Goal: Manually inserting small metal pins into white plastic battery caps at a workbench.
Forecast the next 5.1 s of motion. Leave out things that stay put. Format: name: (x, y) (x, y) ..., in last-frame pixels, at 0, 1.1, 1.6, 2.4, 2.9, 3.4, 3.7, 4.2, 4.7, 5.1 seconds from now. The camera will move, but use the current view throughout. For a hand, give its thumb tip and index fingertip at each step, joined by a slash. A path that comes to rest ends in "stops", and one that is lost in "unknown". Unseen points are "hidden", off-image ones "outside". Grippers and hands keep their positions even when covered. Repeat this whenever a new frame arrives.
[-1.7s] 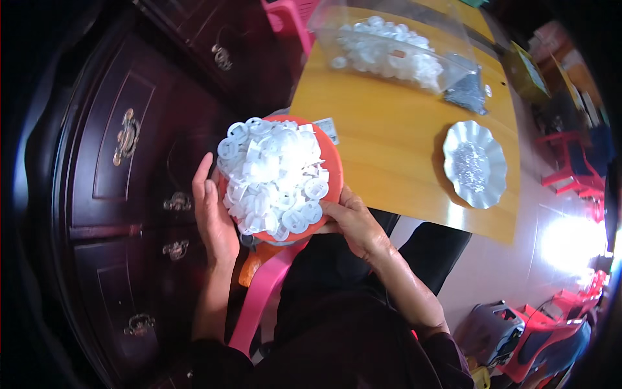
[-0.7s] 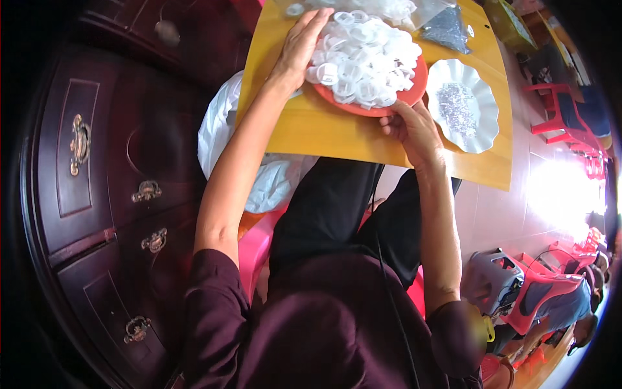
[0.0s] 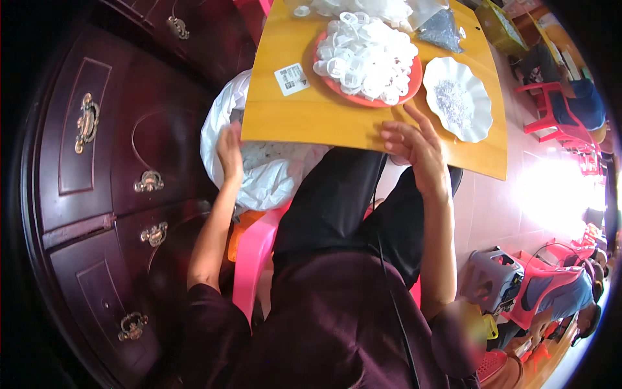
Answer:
handful of white plastic caps: hidden hidden hidden (219, 167) (324, 82) (403, 73) (405, 69) hidden hidden hidden
left hand: (231, 128)/(238, 125) (287, 134)/(285, 127) (297, 136)/(297, 131) (218, 156)/(219, 152) (328, 85)/(326, 72) (406, 89)/(415, 68) (401, 85)/(424, 58) (362, 59)/(372, 40) (285, 62)/(280, 50) (279, 61)/(272, 55)
right hand: (407, 124)/(404, 108) (405, 143)/(393, 139) (402, 136)/(388, 131) (367, 145)/(354, 142) (364, 97)/(377, 71) (431, 79)/(417, 62) (433, 75)/(420, 58) (393, 55)/(404, 44) (346, 63)/(365, 28) (336, 75)/(338, 50)

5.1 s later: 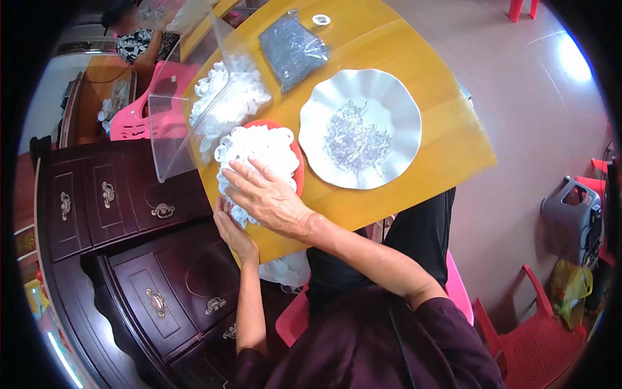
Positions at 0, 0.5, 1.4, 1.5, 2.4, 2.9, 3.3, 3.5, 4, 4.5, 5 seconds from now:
white plastic battery cap: hidden hidden hidden hidden (246, 206) (247, 220) (314, 229) (329, 225) (349, 232) (341, 199) (341, 183)
left hand: (218, 213)/(219, 197) (221, 212)/(225, 199) (259, 221)/(239, 208) (262, 223)/(241, 209) (253, 210)/(238, 202) (253, 228)/(235, 215) (315, 241)/(302, 217) (336, 236)/(316, 214) (345, 237)/(355, 213) (336, 200)/(343, 181) (335, 184)/(344, 171)
right hand: (246, 205)/(231, 188) (243, 209)/(226, 192) (270, 181)/(247, 162) (281, 179)/(261, 162) (344, 208)/(330, 196) (309, 234)/(298, 221) (327, 237)/(326, 231) (346, 230)/(337, 226) (361, 219)/(362, 225) (366, 159)/(370, 114) (370, 131)/(369, 117)

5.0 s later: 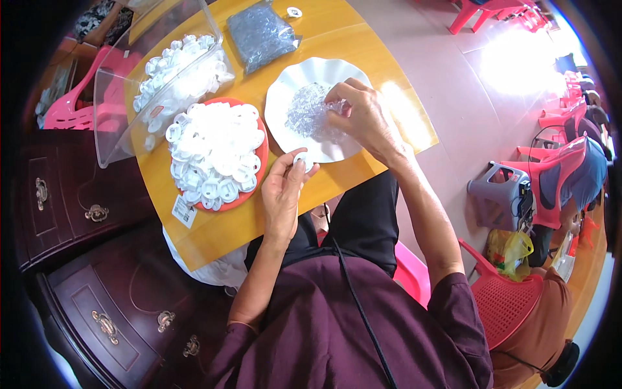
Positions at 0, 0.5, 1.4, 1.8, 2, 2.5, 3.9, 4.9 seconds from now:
white plastic battery cap: (303, 161) (303, 153) (305, 166) (302, 193) (308, 199) (306, 203) (295, 180) (296, 182)
left hand: (299, 161)/(304, 151) (301, 152)/(305, 145) (300, 169)/(303, 156) (300, 195)/(301, 181) (307, 201)/(307, 188) (306, 205)/(305, 190) (289, 188)/(288, 163) (297, 193)/(288, 168)
right hand: (332, 114)/(332, 101) (310, 127)/(306, 95) (329, 116)/(325, 109) (338, 122)/(334, 114) (330, 128)/(326, 115) (331, 127)/(322, 119) (317, 179)/(311, 173) (316, 190)/(314, 180)

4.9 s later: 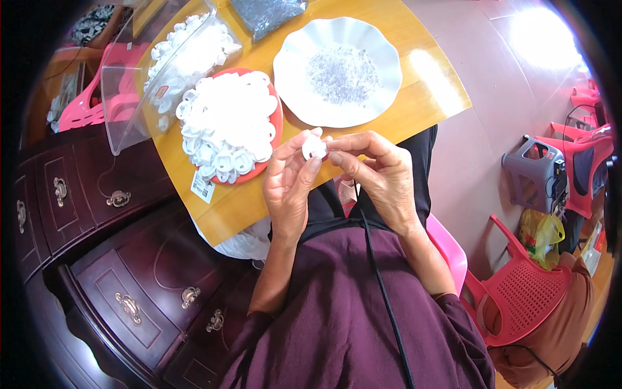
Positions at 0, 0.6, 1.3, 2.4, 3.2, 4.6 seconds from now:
white plastic battery cap: (314, 148) (324, 154) (330, 163) (324, 148) hidden hidden
small metal pin: (327, 152) (332, 154) (340, 161) (332, 148) hidden hidden
left hand: (315, 161)/(304, 134) (326, 168)/(316, 136) (328, 179)/(322, 149) (325, 166)/(316, 137) (165, 76)/(155, 52) (315, 149)/(319, 134)
right hand: (336, 157)/(334, 146) (341, 160)/(340, 149) (349, 163)/(346, 159) (339, 149)/(335, 147) (343, 96)/(340, 85) (362, 80)/(361, 76)

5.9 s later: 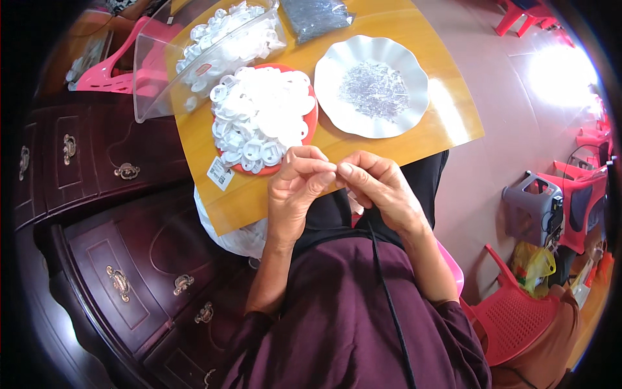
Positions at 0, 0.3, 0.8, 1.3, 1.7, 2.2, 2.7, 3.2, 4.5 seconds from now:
small metal pin: (336, 169) (327, 175) (324, 176) (321, 163) (325, 161) (329, 161) (334, 161) (340, 163) hidden
white plastic battery cap: hidden hidden hidden (302, 154) (310, 155) (315, 158) (320, 162) (330, 164) hidden
left hand: (328, 174)/(326, 167) (312, 172)/(305, 150) (270, 140)/(277, 110) (297, 168)/(294, 133) (308, 173)/(299, 139) unknown
right hand: (344, 166)/(339, 172) (344, 170)/(336, 179) (337, 174)/(334, 179) (333, 168)/(334, 167) (337, 166)/(335, 163) (337, 167)/(339, 162) (344, 167)/(343, 164) (349, 164)/(348, 162) (399, 86)/(399, 78)

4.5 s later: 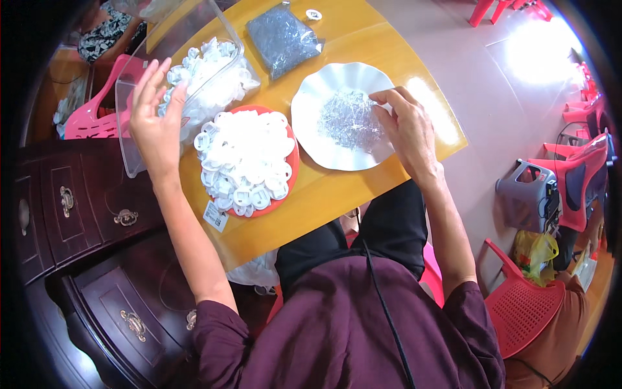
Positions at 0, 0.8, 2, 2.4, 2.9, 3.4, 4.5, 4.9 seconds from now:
small metal pin: hidden hidden (305, 197) (322, 191) (304, 196) (302, 213) (311, 217) (316, 213)
white plastic battery cap: hidden hidden hidden hidden (273, 192) (286, 207) (297, 213) (305, 212)
left hand: (186, 85)/(177, 63) (293, 188)/(294, 176) (290, 200)/(279, 191) (280, 183)/(266, 163) (275, 209)/(255, 180) (280, 220)/(276, 186) (298, 225)/(292, 194) (306, 224)/(298, 194)
right hand: (377, 110)/(376, 101) (352, 102)/(350, 98) (317, 200)/(313, 199) (333, 193)/(330, 193) (315, 199)/(313, 197) (311, 219)/(311, 210) (321, 223)/(325, 214) (327, 218)/(331, 210)

